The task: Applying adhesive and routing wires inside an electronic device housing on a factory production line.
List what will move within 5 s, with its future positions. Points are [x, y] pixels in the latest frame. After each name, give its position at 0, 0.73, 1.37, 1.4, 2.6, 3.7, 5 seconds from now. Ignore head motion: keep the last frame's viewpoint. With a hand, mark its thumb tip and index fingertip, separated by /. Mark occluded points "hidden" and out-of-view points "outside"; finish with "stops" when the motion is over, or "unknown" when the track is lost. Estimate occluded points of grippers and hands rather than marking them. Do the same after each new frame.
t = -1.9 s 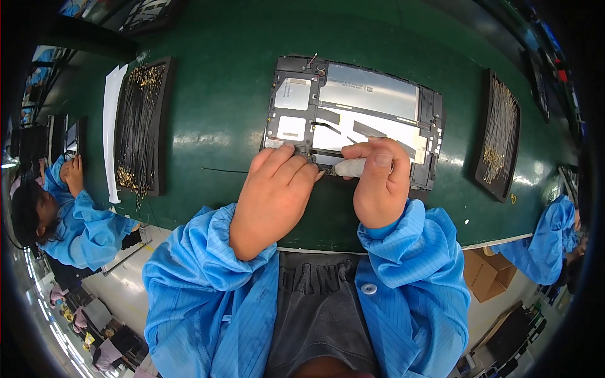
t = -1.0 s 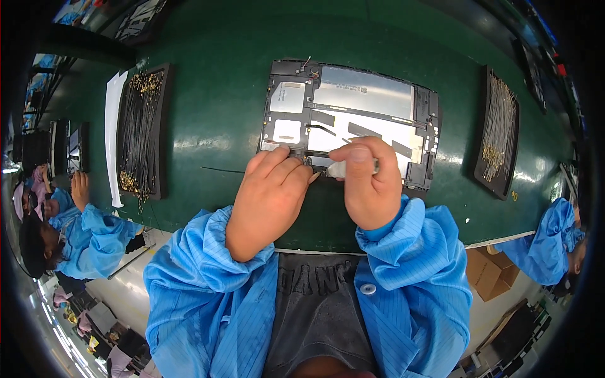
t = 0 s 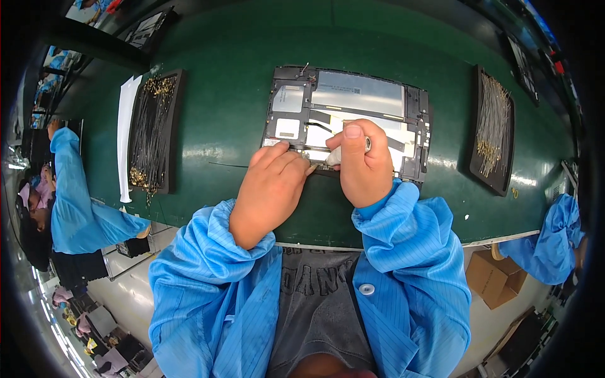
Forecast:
small white pointed applicator tool: [338, 155] [331, 151] [324, 145] [327, 141] hidden hidden [404, 174]
thin black wire with gold connectors: [238, 166] [301, 159] [280, 153] [281, 163] [273, 173] [319, 104] [331, 111]
thin gray wire with gold connectors: hidden hidden hidden hidden hidden [494, 145] [282, 177]
left hand: [305, 173]/[306, 164] [301, 173]/[301, 163] [295, 177]/[301, 165] [284, 176]/[288, 171] [277, 183]/[284, 183] [264, 163]/[277, 173] [355, 176]/[356, 171]
right hand: [349, 133]/[345, 124] [327, 137]/[325, 137] [306, 142]/[311, 139] [310, 140]/[314, 136] [277, 151]/[279, 141] [500, 156]/[496, 157] [433, 170]/[425, 150]

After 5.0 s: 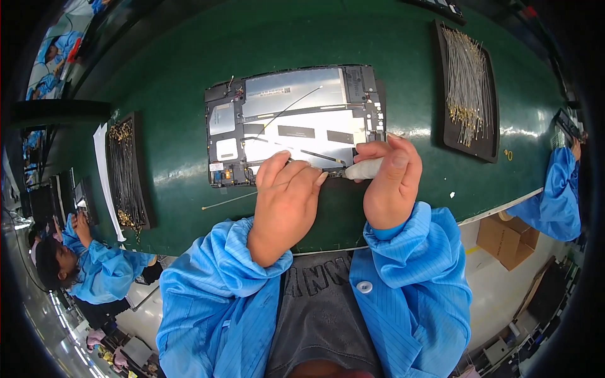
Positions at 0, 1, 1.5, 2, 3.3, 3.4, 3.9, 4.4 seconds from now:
open black device housing with silver panels: [295, 126] [295, 126] [295, 126] [290, 129] [289, 130] [302, 139] [190, 53] [166, 15]
small white pointed applicator tool: [364, 169] [357, 170] [383, 194] [401, 212] [407, 219] [418, 221] [396, 173] [400, 184]
left hand: [316, 178]/[316, 173] [316, 180]/[317, 173] [312, 186]/[315, 175] [211, 168]/[211, 164] [188, 106]/[212, 110] [215, 114]/[239, 120] [156, 87]/[163, 89] [224, 1]/[238, 12]
right hand: [395, 160]/[386, 136] [375, 163]/[377, 142] [318, 175]/[323, 163] [389, 163]/[389, 158] [395, 178]/[387, 194] [412, 184]/[400, 203] [398, 126]/[388, 125] [404, 139]/[397, 139]

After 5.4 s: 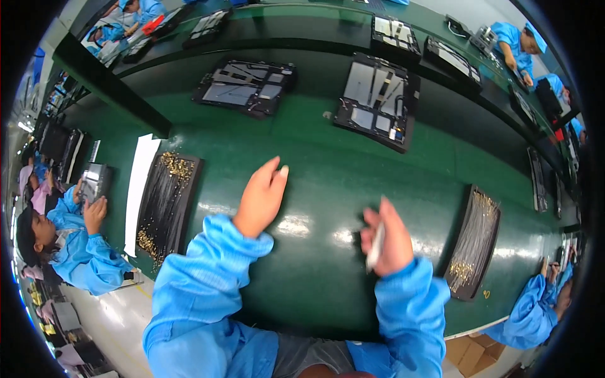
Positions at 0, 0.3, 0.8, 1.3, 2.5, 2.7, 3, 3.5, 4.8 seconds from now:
open black device housing with silver panels: [377, 100] [378, 97] [338, 170] [327, 244] stops
small white pointed applicator tool: [375, 246] [383, 156] [329, 267] [308, 349] [335, 333] [335, 330] [331, 326] [334, 314] hidden
thin black wire with gold connectors: hidden hidden hidden hidden [290, 318] [288, 319] [280, 318] [230, 300] [224, 295]
left hand: [286, 173]/[281, 162] [308, 209]/[300, 201] [293, 197]/[307, 192] [234, 215]/[224, 204] [263, 304]/[264, 300] [262, 304]/[263, 301] [264, 303]/[265, 297] [287, 293]/[291, 286] [283, 297]/[281, 287]
right hand: [388, 207]/[379, 205] [408, 126]/[395, 133] [348, 214]/[325, 226] [275, 335]/[276, 318] [322, 307]/[317, 292] [326, 303]/[317, 298] [322, 300]/[314, 300] [331, 287]/[328, 271] [287, 287]/[291, 280]

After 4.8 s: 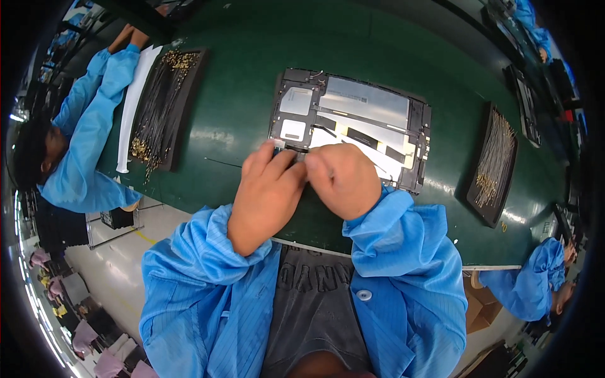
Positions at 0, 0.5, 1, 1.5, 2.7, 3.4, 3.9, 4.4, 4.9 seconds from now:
small white pointed applicator tool: hidden [341, 160] [342, 161] [317, 140] hidden hidden [465, 255] [387, 254] [404, 224]
thin black wire with gold connectors: [232, 164] [238, 152] [293, 179] [304, 185] [291, 115] stops
thin gray wire with gold connectors: hidden hidden hidden hidden hidden [493, 173] [490, 221] [370, 216] [378, 184]
left hand: [300, 186]/[299, 173] [246, 152]/[249, 148] [297, 194]/[300, 188] [295, 183]/[303, 185] [287, 179]/[300, 186] [282, 179]/[296, 185] [351, 241]/[358, 215] [354, 222]/[367, 212] [362, 191]/[374, 181]
right hand: [310, 162]/[313, 157] [362, 129]/[350, 125] [362, 126]/[352, 117] [311, 141]/[316, 136] [490, 197]/[491, 201] [486, 189]/[486, 191] [487, 231]/[483, 223] [376, 220]/[368, 221] [419, 184]/[416, 170]

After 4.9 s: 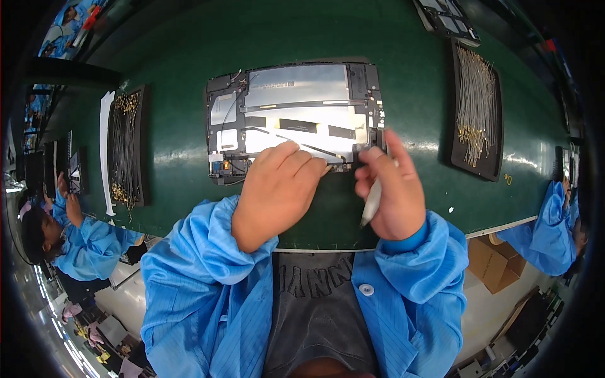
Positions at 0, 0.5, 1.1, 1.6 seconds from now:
small white pointed applicator tool: [372, 202] [358, 170] [373, 198] [381, 216]
thin gray wire with gold connectors: [329, 166] [329, 170] [228, 182] hidden
left hand: [315, 177]/[321, 165] [315, 179]/[320, 167] [310, 179]/[317, 167] [214, 78]/[197, 70]
right hand: [374, 154]/[375, 138] [383, 156]/[397, 132] [323, 162]/[328, 144] [391, 172]/[398, 155]

